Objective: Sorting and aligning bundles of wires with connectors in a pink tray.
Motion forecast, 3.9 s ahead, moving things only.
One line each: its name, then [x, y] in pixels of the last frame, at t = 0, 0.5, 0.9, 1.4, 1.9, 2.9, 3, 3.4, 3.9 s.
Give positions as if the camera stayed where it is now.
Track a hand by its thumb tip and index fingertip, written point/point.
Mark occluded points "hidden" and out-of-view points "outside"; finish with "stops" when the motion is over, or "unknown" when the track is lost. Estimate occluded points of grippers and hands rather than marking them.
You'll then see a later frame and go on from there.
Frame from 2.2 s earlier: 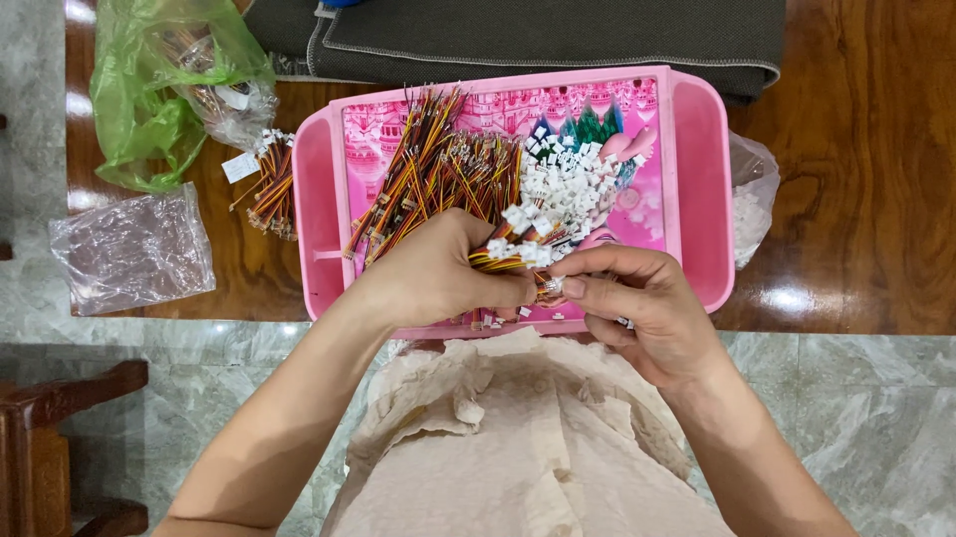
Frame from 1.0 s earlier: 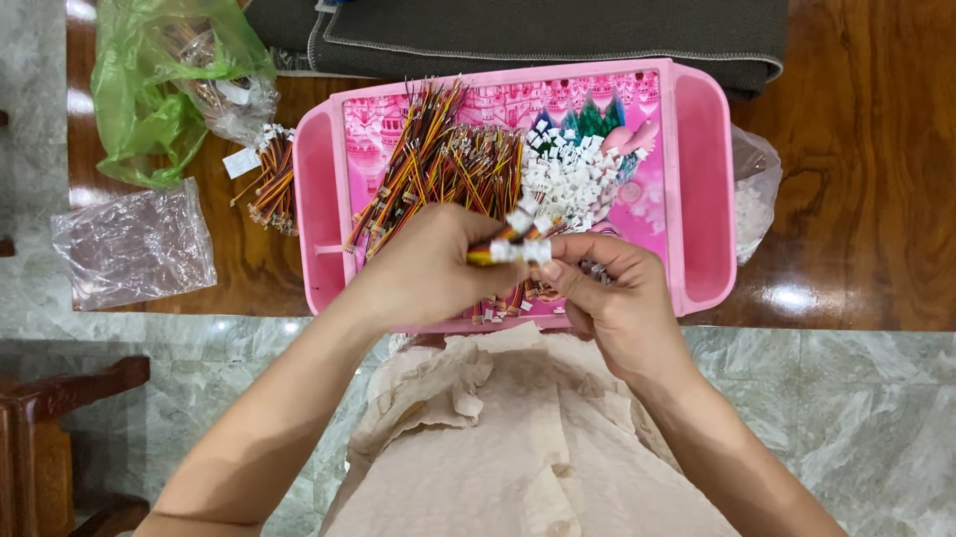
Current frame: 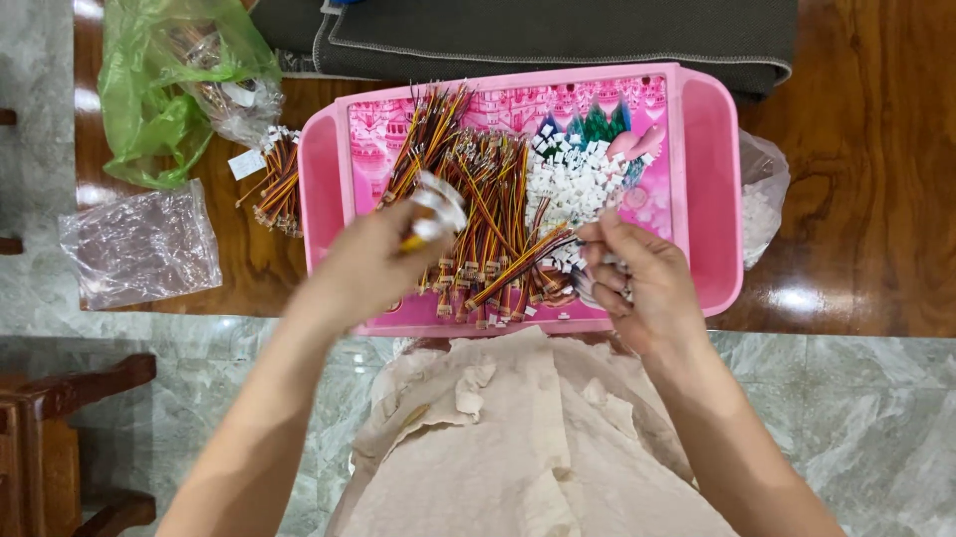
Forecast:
bundle of wires with white connectors: [423, 227] [437, 263] [423, 264] [445, 264] [431, 234] [464, 254] [476, 263] [485, 268] [492, 270]
red-yellow-black wire lead: hidden [520, 254] [512, 258] [507, 286] [505, 271] [469, 320] [470, 329] [481, 335] [476, 335]
handful of small white connectors: [621, 277] [604, 303] [589, 326] [568, 357] [578, 338] [597, 302] [604, 305] [597, 324] hidden
left hand: [449, 254]/[443, 234] [484, 286]/[473, 284] [482, 270]/[475, 272] [503, 289]/[505, 289] [501, 240]/[494, 235] [531, 273]/[527, 276] [533, 291]/[530, 293] [548, 298]/[528, 303] [548, 305]/[537, 301]
right hand: [607, 214]/[584, 229] [478, 275]/[473, 291] [469, 299]/[465, 299] [507, 312]/[501, 331] [502, 328]/[491, 344] [587, 275]/[549, 247] [583, 283]/[563, 259] [555, 272]/[544, 256] [550, 290]/[541, 273]

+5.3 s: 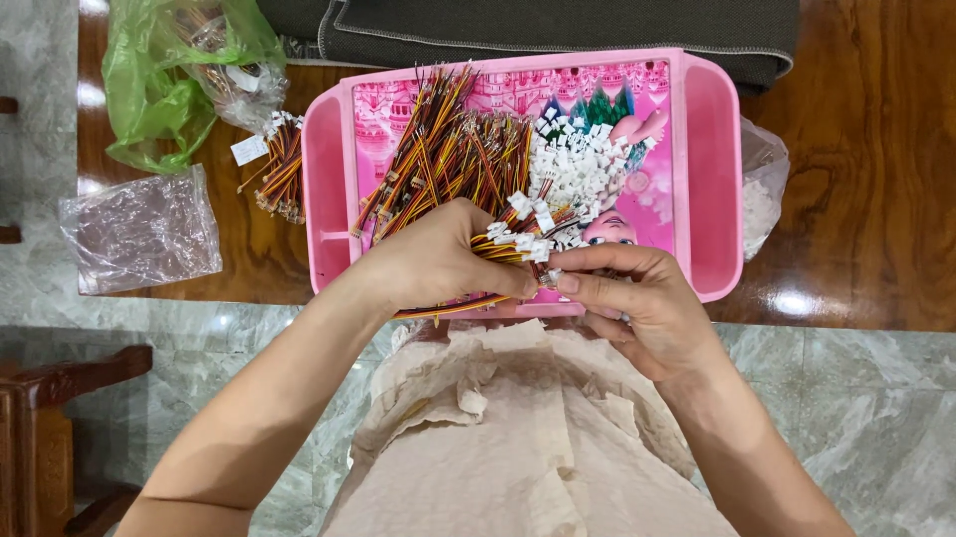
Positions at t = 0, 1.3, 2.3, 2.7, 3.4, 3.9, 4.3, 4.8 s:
bundle of wires with white connectors: [508, 243] [519, 244] [521, 240] [519, 242] [440, 238] [373, 242] [425, 258] [425, 237]
red-yellow-black wire lead: [475, 304] [516, 293] [526, 276] [522, 278] hidden hidden hidden hidden
red-yellow-black wire lead: hidden hidden hidden hidden hidden [497, 183] [499, 212] [483, 247]
handful of small white connectors: hidden [605, 280] [589, 272] [580, 278] hidden hidden hidden hidden
left hand: [535, 291]/[526, 285] [508, 286]/[503, 283] [515, 261]/[516, 262] [511, 269]/[514, 269] [454, 256]/[436, 250] [427, 238]/[415, 243] [494, 259]/[484, 250] [486, 236]/[480, 234]
right hand: [564, 286]/[558, 259] [553, 280]/[554, 261] [545, 267]/[544, 259] [534, 272]/[535, 263] [483, 269]/[479, 276] [521, 223]/[525, 259] [499, 261]/[487, 263] [496, 296]/[493, 300]

